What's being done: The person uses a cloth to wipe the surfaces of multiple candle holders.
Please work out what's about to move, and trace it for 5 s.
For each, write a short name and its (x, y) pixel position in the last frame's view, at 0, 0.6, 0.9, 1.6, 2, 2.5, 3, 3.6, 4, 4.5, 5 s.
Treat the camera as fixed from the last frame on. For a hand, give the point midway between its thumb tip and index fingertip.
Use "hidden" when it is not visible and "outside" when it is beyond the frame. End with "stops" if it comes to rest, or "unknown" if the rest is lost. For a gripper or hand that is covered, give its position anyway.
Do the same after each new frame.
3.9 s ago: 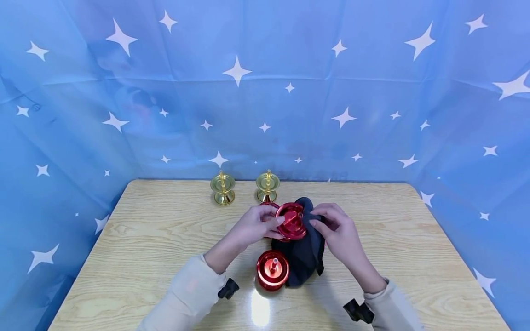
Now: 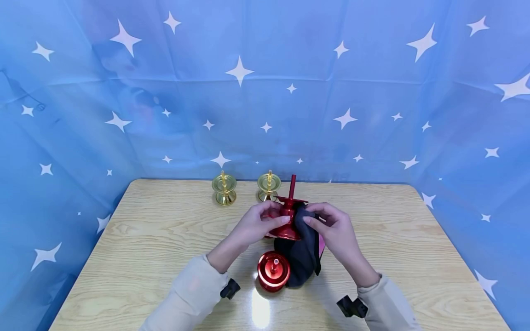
right hand: (311, 215) (309, 223) (309, 219) (315, 221) (312, 224) (313, 222) (311, 225) (314, 223) (308, 226) (313, 225) (307, 228)

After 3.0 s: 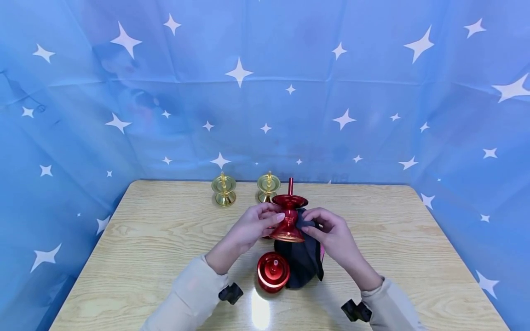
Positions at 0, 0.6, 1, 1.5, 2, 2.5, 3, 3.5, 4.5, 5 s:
red candle holder: (289, 216) (292, 215) (288, 218) (291, 219) (287, 218) (289, 217) (289, 218) (289, 219) (293, 223) (294, 227)
left hand: (291, 214) (293, 221) (293, 221) (289, 224) (294, 225) (290, 222) (294, 224) (291, 225) (288, 221) (292, 223)

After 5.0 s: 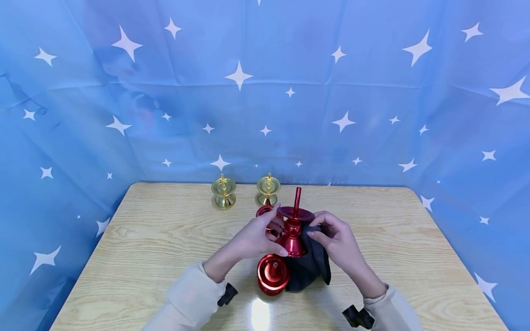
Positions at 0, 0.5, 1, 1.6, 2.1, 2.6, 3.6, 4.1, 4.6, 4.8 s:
red candle holder: (293, 229) (291, 230) (276, 218) (226, 212) (216, 223) (220, 225) stops
gold candle holder: (224, 191) (224, 191) (224, 191) (224, 191) (224, 191) (224, 191) (221, 192) (200, 199) (203, 182) (215, 181)
dark cloth with pink underside: (310, 259) (310, 260) (307, 251) (312, 248) stops
left hand: (292, 225) (288, 212) (268, 202) (219, 205) (210, 216) (214, 219) (211, 195) (196, 196) (201, 180) (213, 178)
right hand: (316, 231) (314, 232) (323, 227) (336, 223) (337, 225) (337, 225) (337, 226) (337, 226) (338, 223) (339, 220)

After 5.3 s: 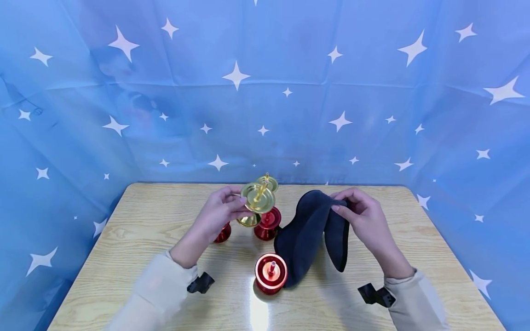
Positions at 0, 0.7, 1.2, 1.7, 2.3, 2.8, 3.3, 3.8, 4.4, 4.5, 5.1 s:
gold candle holder: (255, 203) (284, 222) (283, 225) (285, 227) (286, 228) (287, 224) (289, 226) (288, 230) (291, 229) (291, 228) (290, 224)
dark cloth with pink underside: (313, 232) (305, 233) (303, 248) (304, 251) (302, 254) (303, 251) (302, 253) (302, 256) (304, 255) stops
left hand: (253, 197) (282, 216) (282, 217) (287, 220) (290, 224) (291, 221) (292, 222) (293, 223) (291, 228) (291, 227) (288, 219)
right hand: (340, 204) (320, 208) (308, 227) (302, 223) (301, 225) (303, 225) (302, 227) (303, 228) (309, 226) (311, 225) (318, 219)

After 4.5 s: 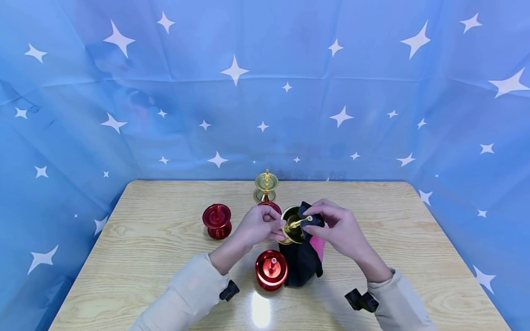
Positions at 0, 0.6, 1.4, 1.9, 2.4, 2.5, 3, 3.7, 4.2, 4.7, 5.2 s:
gold candle holder: (291, 226) (290, 222) (288, 218) (289, 216) (289, 216) (289, 217) (295, 232) (288, 216) (295, 233) (289, 214) (290, 218)
left hand: (291, 224) (289, 216) (287, 212) (287, 209) (288, 210) (288, 210) (294, 221) (287, 210) (293, 221) (287, 209) (289, 208)

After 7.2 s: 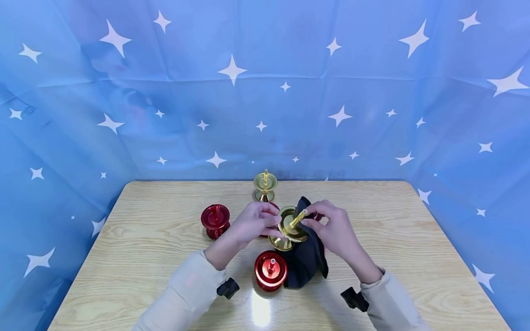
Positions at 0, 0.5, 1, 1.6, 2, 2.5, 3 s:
gold candle holder: (289, 228) (282, 209) (281, 210) (284, 212) (290, 215) (288, 209) (289, 215)
dark cloth with pink underside: (306, 252) (305, 241) (304, 245) stops
left hand: (288, 218) (276, 201) (277, 202) (279, 202) (287, 204) (291, 208) (293, 214)
right hand: (310, 219) (324, 211) (326, 222) (324, 212) (315, 219) (315, 212) (314, 208)

